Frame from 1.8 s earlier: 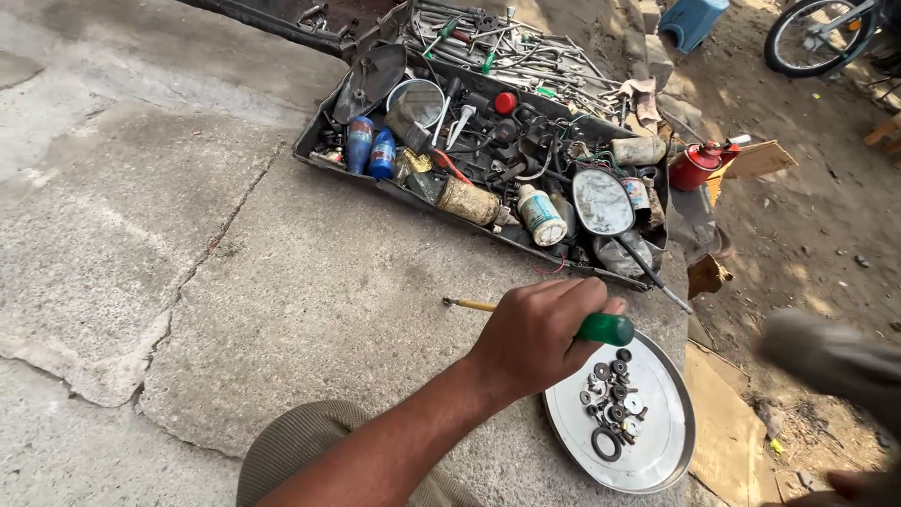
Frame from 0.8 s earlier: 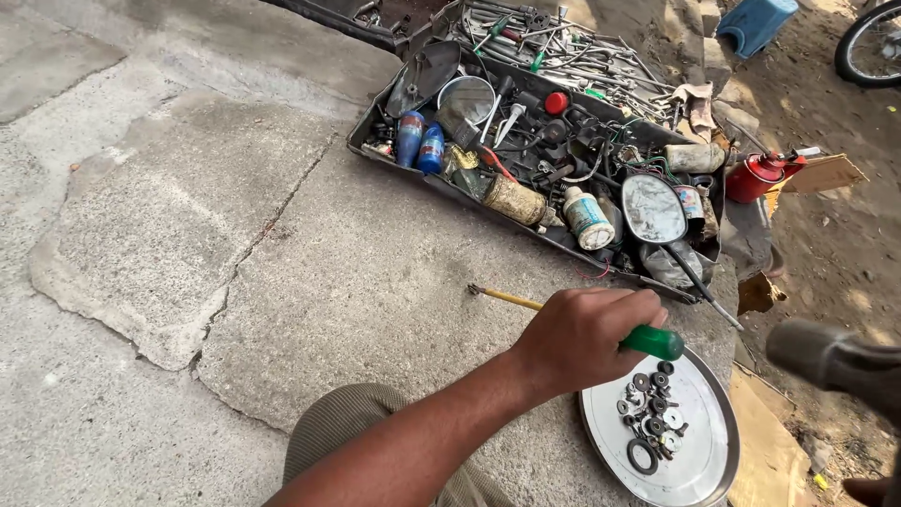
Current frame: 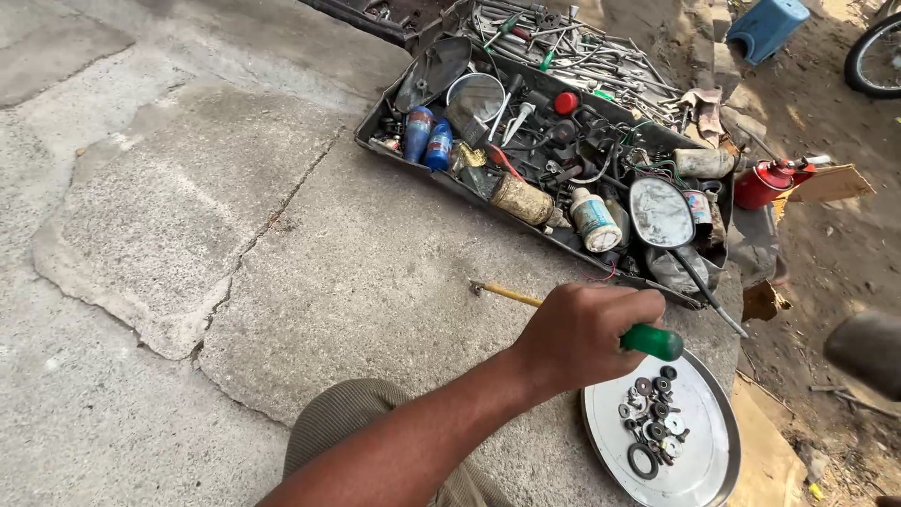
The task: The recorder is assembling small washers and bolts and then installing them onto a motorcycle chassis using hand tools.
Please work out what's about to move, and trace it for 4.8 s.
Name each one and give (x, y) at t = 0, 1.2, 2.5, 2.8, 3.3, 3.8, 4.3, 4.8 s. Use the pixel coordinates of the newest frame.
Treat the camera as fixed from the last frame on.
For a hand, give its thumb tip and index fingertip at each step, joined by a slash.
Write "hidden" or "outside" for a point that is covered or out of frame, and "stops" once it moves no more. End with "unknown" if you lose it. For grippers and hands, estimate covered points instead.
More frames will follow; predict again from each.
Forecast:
green-handled screwdriver with yellow shaft: (579, 315) (585, 440) stops
ball-peen hammer with black grip: (876, 359) (560, 358) (578, 349) stops
small round metal bushing: (474, 286) (495, 295) (623, 398) (625, 399) (642, 393) (632, 413) (630, 434) (633, 445)
left hand: (647, 326)/(640, 323) (492, 315)/(494, 287) (618, 403)/(617, 390) (620, 411)/(619, 392) (630, 394)/(628, 386) (627, 428)/(617, 411) (618, 435)/(617, 426) (627, 443)/(628, 437)
right hand: (702, 489)/(718, 463) (537, 397)/(568, 353) (627, 405)/(606, 399) (627, 412)/(607, 402) (645, 404)/(626, 390) (641, 421)/(618, 421) (637, 444)/(616, 456) (638, 457)/(622, 476)

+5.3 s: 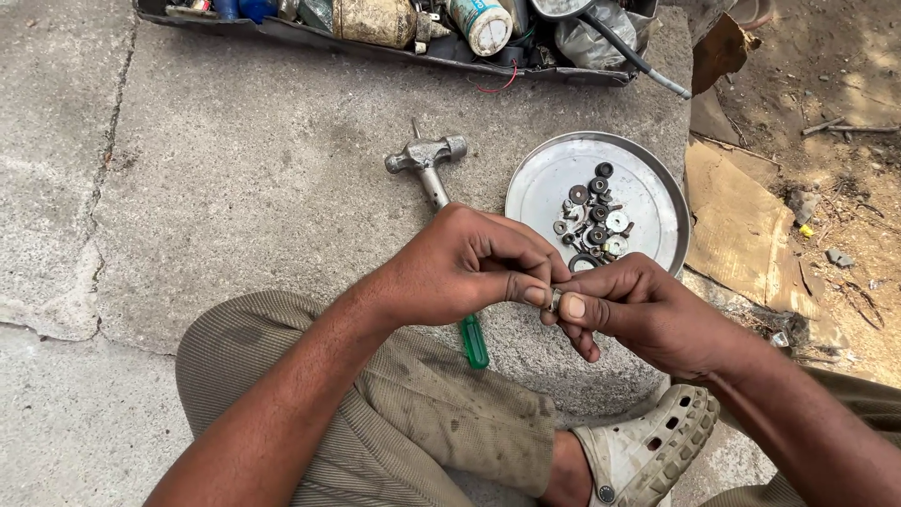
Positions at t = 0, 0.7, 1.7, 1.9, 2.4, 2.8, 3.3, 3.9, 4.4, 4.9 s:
small round metal bushing: (555, 299) (576, 302) (579, 273) (576, 272) (565, 295) (563, 307) (568, 271) (584, 284) (590, 281) (592, 283)
small dark curved fragment: hidden hidden hidden hidden hidden (470, 193) (369, 196) stops
left hand: (543, 294)/(552, 284) (552, 342)/(585, 299) (558, 291)/(578, 262) (560, 291)/(576, 264) (557, 291)/(558, 273) (468, 200)/(473, 186) (547, 282)/(545, 248) (552, 291)/(543, 284) (554, 297)/(546, 289) (559, 299)/(549, 291)
right hand: (565, 308)/(546, 326) (577, 337)/(565, 313) (584, 295)/(559, 305) (582, 294)/(561, 306) (566, 322)/(564, 327) (561, 335)/(561, 309) (570, 298)/(570, 272) (562, 302)/(557, 289) (567, 294)/(562, 278) (577, 294)/(590, 282)

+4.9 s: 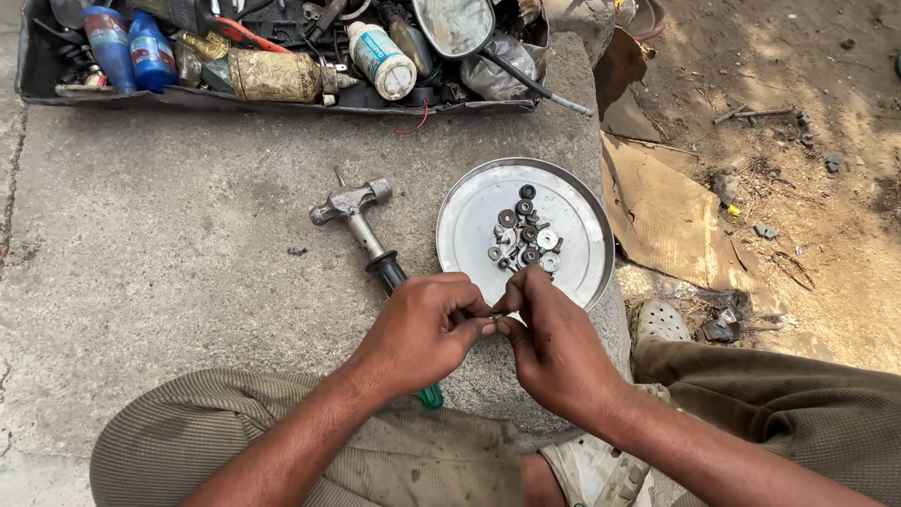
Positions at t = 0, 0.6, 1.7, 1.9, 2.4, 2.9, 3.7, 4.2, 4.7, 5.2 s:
ball-peen hammer with black grip: (380, 261) (380, 261) (380, 261) (380, 261) (367, 214) (291, 245) (323, 257) (317, 272) (289, 295) (289, 295)
small round metal bushing: (496, 318) (491, 309) (434, 326) (351, 291) (228, 240) (230, 247) (224, 217) (219, 196) (236, 119) (343, 158)
left hand: (489, 329)/(479, 322) (490, 318)/(479, 312) (443, 308)/(440, 291) (287, 212)/(288, 202) (278, 211)/(275, 214) (218, 183)/(221, 178) (289, 250)/(269, 249) (237, 207)/(247, 193) (256, 117)/(276, 130) (345, 156)/(361, 149)
right hand: (506, 321)/(514, 307) (508, 315)/(523, 287) (487, 326)/(479, 304) (418, 328)/(434, 289) (385, 259)/(392, 252) (308, 274)/(339, 286) (330, 279)/(358, 285) (341, 318)/(363, 273) (448, 312)/(443, 288) (542, 252)/(542, 239)

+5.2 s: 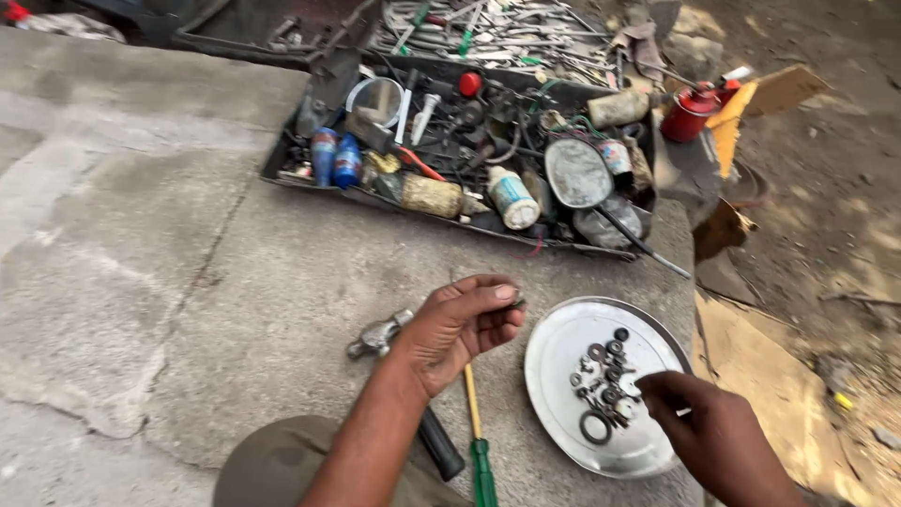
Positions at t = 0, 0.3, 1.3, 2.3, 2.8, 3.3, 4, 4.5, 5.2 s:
small round metal bushing: (517, 300) (532, 322) (604, 413) (605, 424) (613, 429) (613, 426) (608, 419) (617, 423) (617, 423)
left hand: (504, 291)/(512, 285) (520, 320)/(531, 310) (590, 410)/(598, 392) (596, 432)/(594, 419) (604, 436)/(606, 425) (603, 433)/(605, 422) (600, 430)/(603, 408) (611, 434)/(599, 433) (607, 429)/(609, 421)
right hand: (642, 398)/(642, 385) (680, 394)/(675, 382) (610, 432)/(607, 421) (614, 423)/(609, 454) (623, 428)/(620, 479) (622, 427)/(611, 453) (612, 420)/(609, 450) (621, 421)/(616, 465) (627, 421)/(626, 458)

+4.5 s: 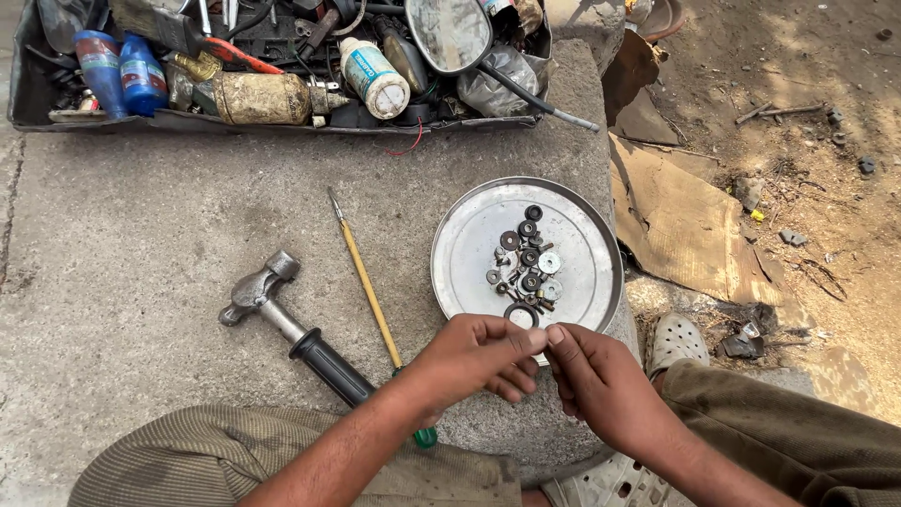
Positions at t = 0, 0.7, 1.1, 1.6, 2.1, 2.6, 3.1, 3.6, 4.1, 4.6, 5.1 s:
right hand: (551, 331)/(551, 377) (556, 332)/(560, 368) (558, 330)/(559, 369) (556, 333)/(551, 371) (553, 327)/(554, 375) (561, 328)/(558, 372) (556, 328)/(543, 336) (553, 344)/(546, 332) (549, 332)/(537, 340) (548, 346)/(541, 328) (548, 336)/(542, 332)

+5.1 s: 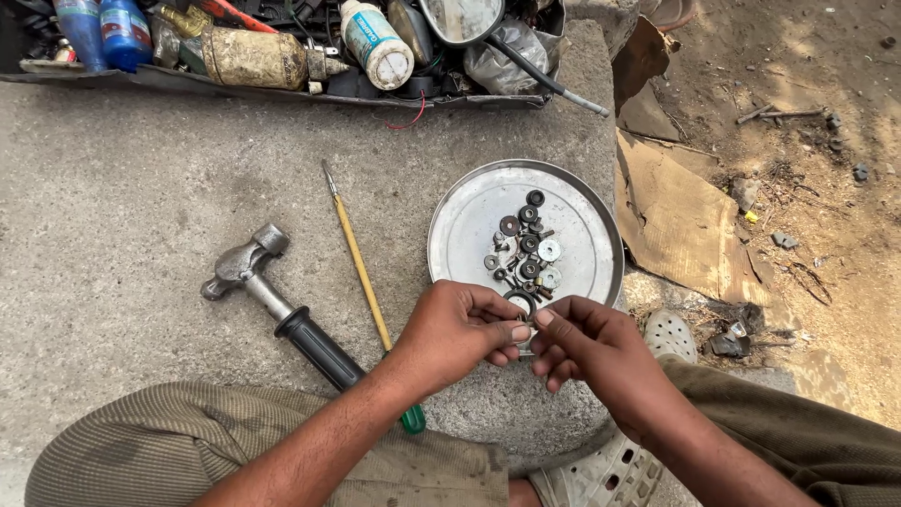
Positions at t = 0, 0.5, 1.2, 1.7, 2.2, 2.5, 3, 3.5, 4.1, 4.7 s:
small round metal bushing: (531, 324) (529, 328) (529, 328) (537, 343) (534, 335) (532, 340) (531, 328) (534, 335) (484, 265) (408, 251)
left hand: (521, 328)/(518, 321) (523, 334)/(518, 326) (519, 325)/(520, 339) (531, 342)/(523, 347) (525, 333)/(521, 339) (523, 322)/(525, 347) (523, 320)/(524, 340) (521, 316)/(527, 343) (480, 278)/(498, 294) (389, 239)/(420, 238)
right hand: (545, 322)/(538, 318) (541, 332)/(538, 327) (541, 338)/(535, 329) (545, 332)/(539, 336) (547, 336)/(537, 340) (547, 355)/(547, 338) (545, 330)/(543, 325) (536, 345)/(536, 308) (587, 319)/(576, 311) (488, 298)/(494, 283)

